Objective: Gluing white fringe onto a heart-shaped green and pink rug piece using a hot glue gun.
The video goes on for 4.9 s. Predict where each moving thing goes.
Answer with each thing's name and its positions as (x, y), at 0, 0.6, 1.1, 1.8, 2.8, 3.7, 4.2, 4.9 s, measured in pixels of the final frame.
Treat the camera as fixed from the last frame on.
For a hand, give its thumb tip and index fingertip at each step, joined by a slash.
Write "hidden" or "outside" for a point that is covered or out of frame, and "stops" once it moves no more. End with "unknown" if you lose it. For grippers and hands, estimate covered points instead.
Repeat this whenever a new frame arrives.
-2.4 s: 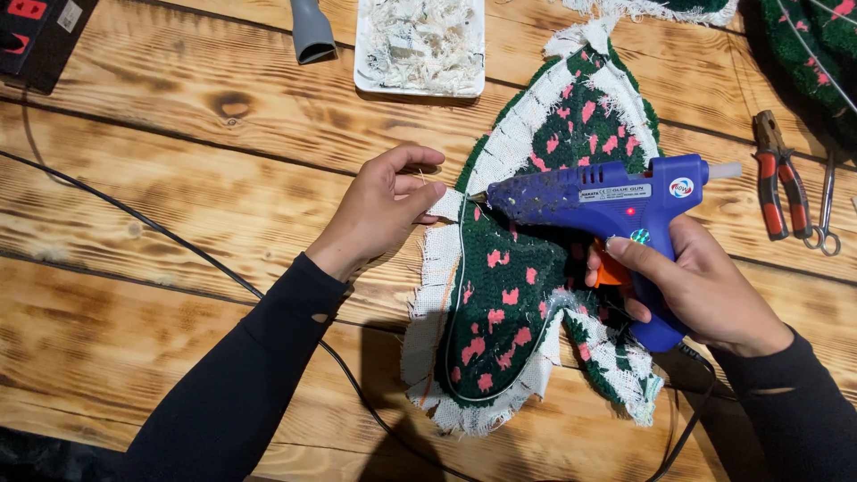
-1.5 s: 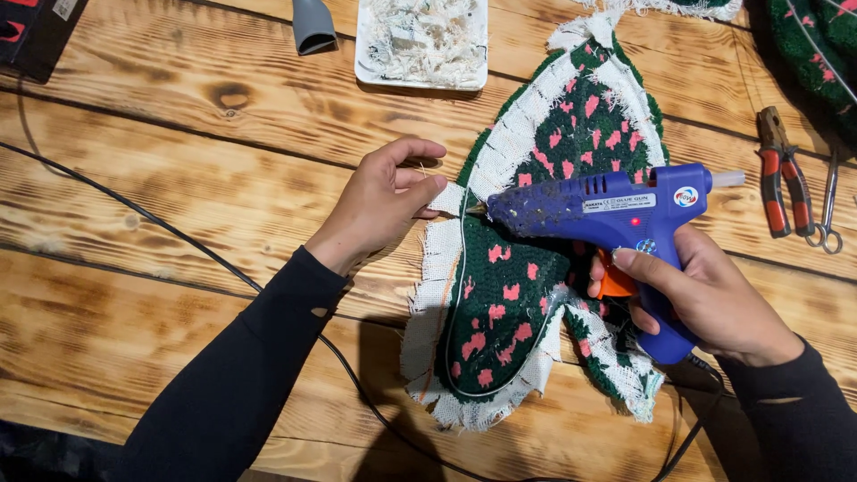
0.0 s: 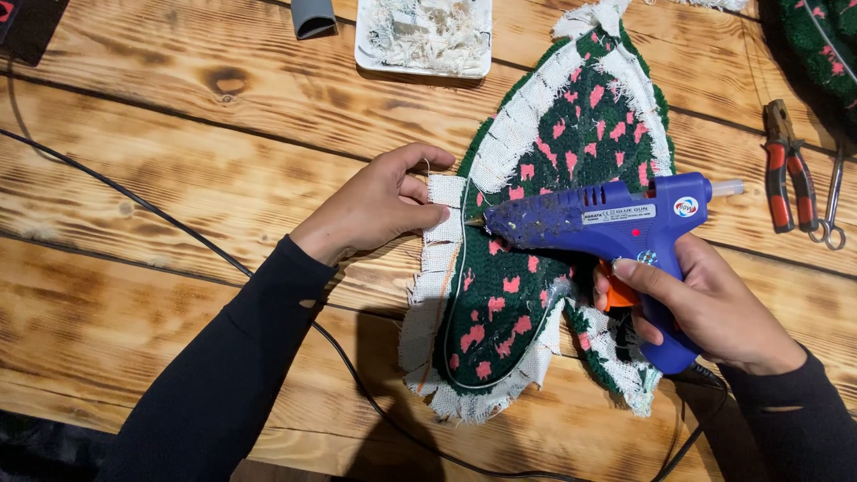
blue hot glue gun: (627, 225) (630, 228) (631, 238) (630, 224) (632, 216) (629, 238) (628, 242) (624, 246)
right hand: (620, 266)/(611, 263) (624, 272)/(614, 267) (626, 281)/(616, 277) (623, 268)/(617, 262) (624, 257)/(608, 257) (625, 280)/(615, 277) (625, 285)/(616, 283) (622, 291)/(612, 285)

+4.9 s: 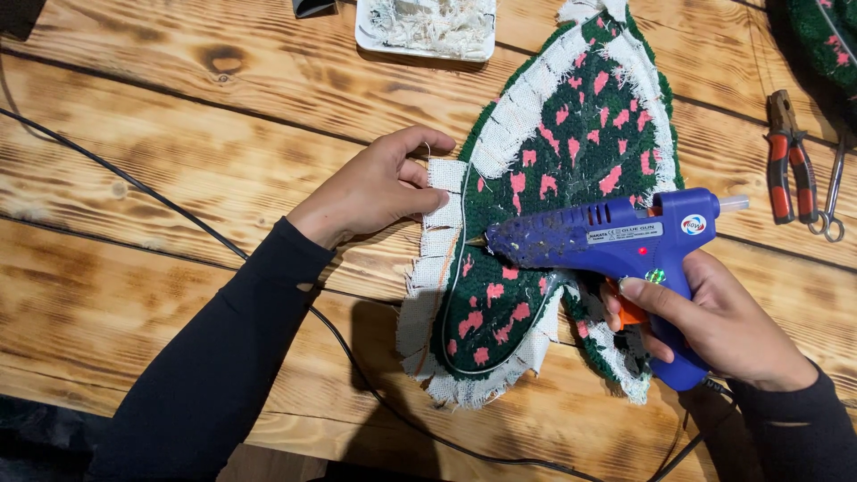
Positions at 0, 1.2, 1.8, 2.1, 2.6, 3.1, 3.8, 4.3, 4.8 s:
blue hot glue gun: (632, 242) (621, 244) (620, 247) (622, 246) (625, 242) (626, 239) (625, 230) (620, 231) (601, 247)
left hand: (445, 199)/(454, 153) (449, 270)/(436, 169) (448, 269)/(437, 169) (450, 269)/(438, 167) (449, 269)/(437, 167) (449, 272)/(438, 170) (449, 270)/(438, 168) (444, 242)/(418, 154) (439, 187)/(409, 136)
right hand: (628, 288)/(618, 281) (617, 290)/(607, 283) (616, 294)/(609, 283) (620, 293)/(611, 282) (620, 288)/(611, 278) (619, 281)/(611, 278) (618, 272)/(607, 270) (644, 244)/(602, 255) (633, 247)/(599, 270)

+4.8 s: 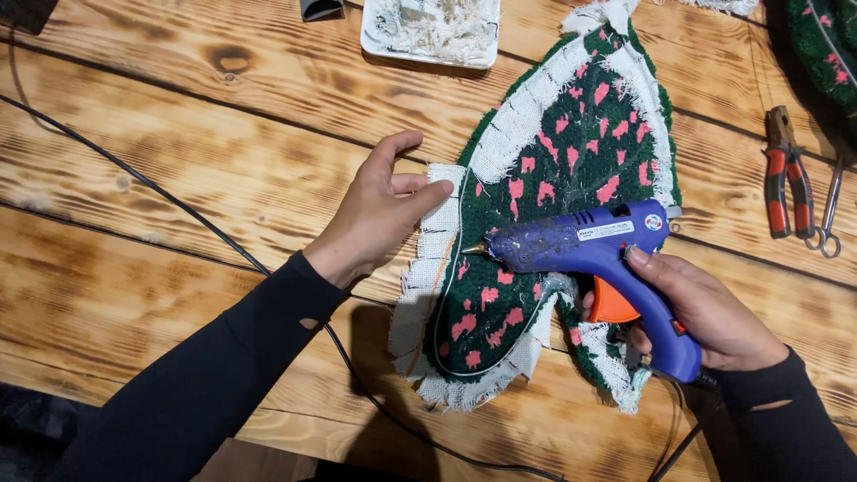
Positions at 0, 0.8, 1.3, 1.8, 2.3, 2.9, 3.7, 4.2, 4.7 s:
blue hot glue gun: (605, 250) (593, 270) stops
white fabric fringe: (443, 195) (459, 185) (467, 192) (468, 191) (465, 193) (468, 193) (463, 194) stops
left hand: (447, 188)/(417, 138) (459, 179)/(437, 128) (442, 171)/(433, 132) (450, 184)/(437, 142) (450, 188)/(437, 141) (450, 188)/(440, 141) (445, 201)/(444, 156) (444, 208)/(447, 162) (445, 207)/(450, 161)
right hand: (637, 251)/(603, 274) (501, 175)/(486, 139) (494, 195)/(465, 177) (513, 205)/(471, 188) (509, 205)/(477, 185) (525, 211)/(480, 178) (521, 226)/(471, 190) (519, 220)/(474, 194) (518, 223)/(470, 197)

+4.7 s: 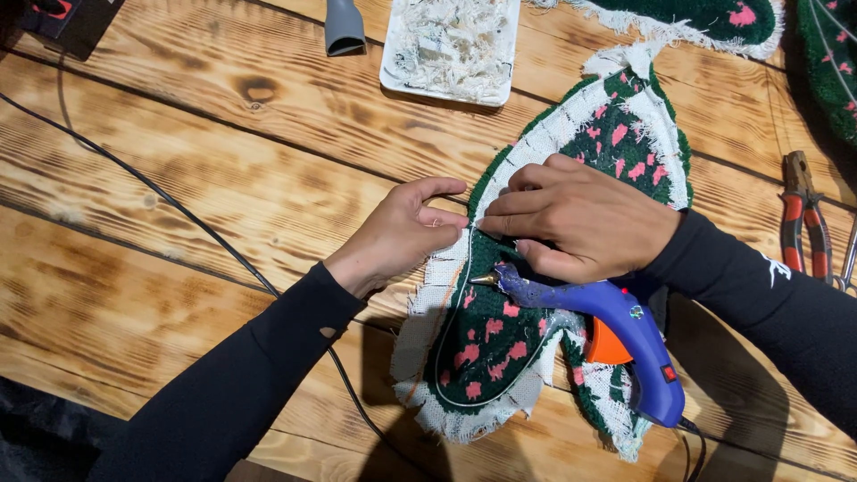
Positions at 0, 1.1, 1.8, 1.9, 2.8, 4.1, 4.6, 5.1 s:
right hand: (530, 252)/(484, 226) (536, 244)/(493, 213) (535, 244)/(495, 213) (535, 243)/(497, 212) (535, 246)/(499, 211) (536, 254)/(497, 221) (544, 257)/(500, 225) (545, 251)/(503, 227)

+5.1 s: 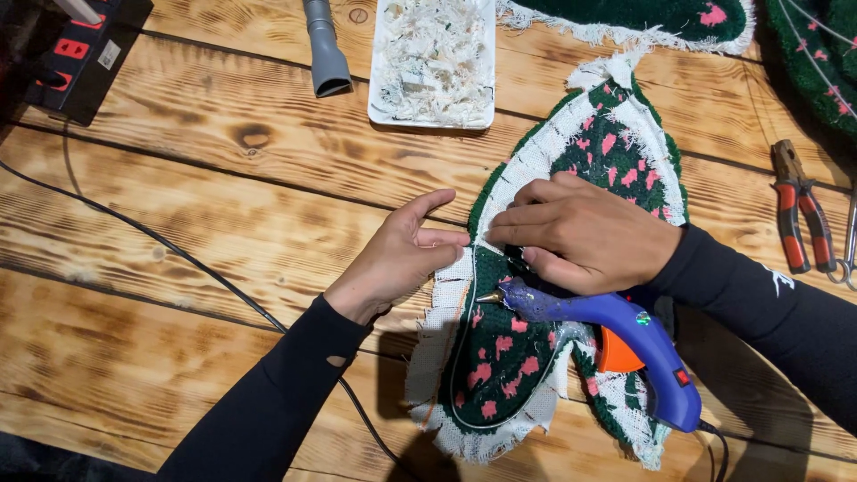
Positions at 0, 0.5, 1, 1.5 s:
right hand: (534, 261)/(492, 239) (529, 262)/(484, 239) (514, 238)/(501, 231) (485, 239)/(472, 228)

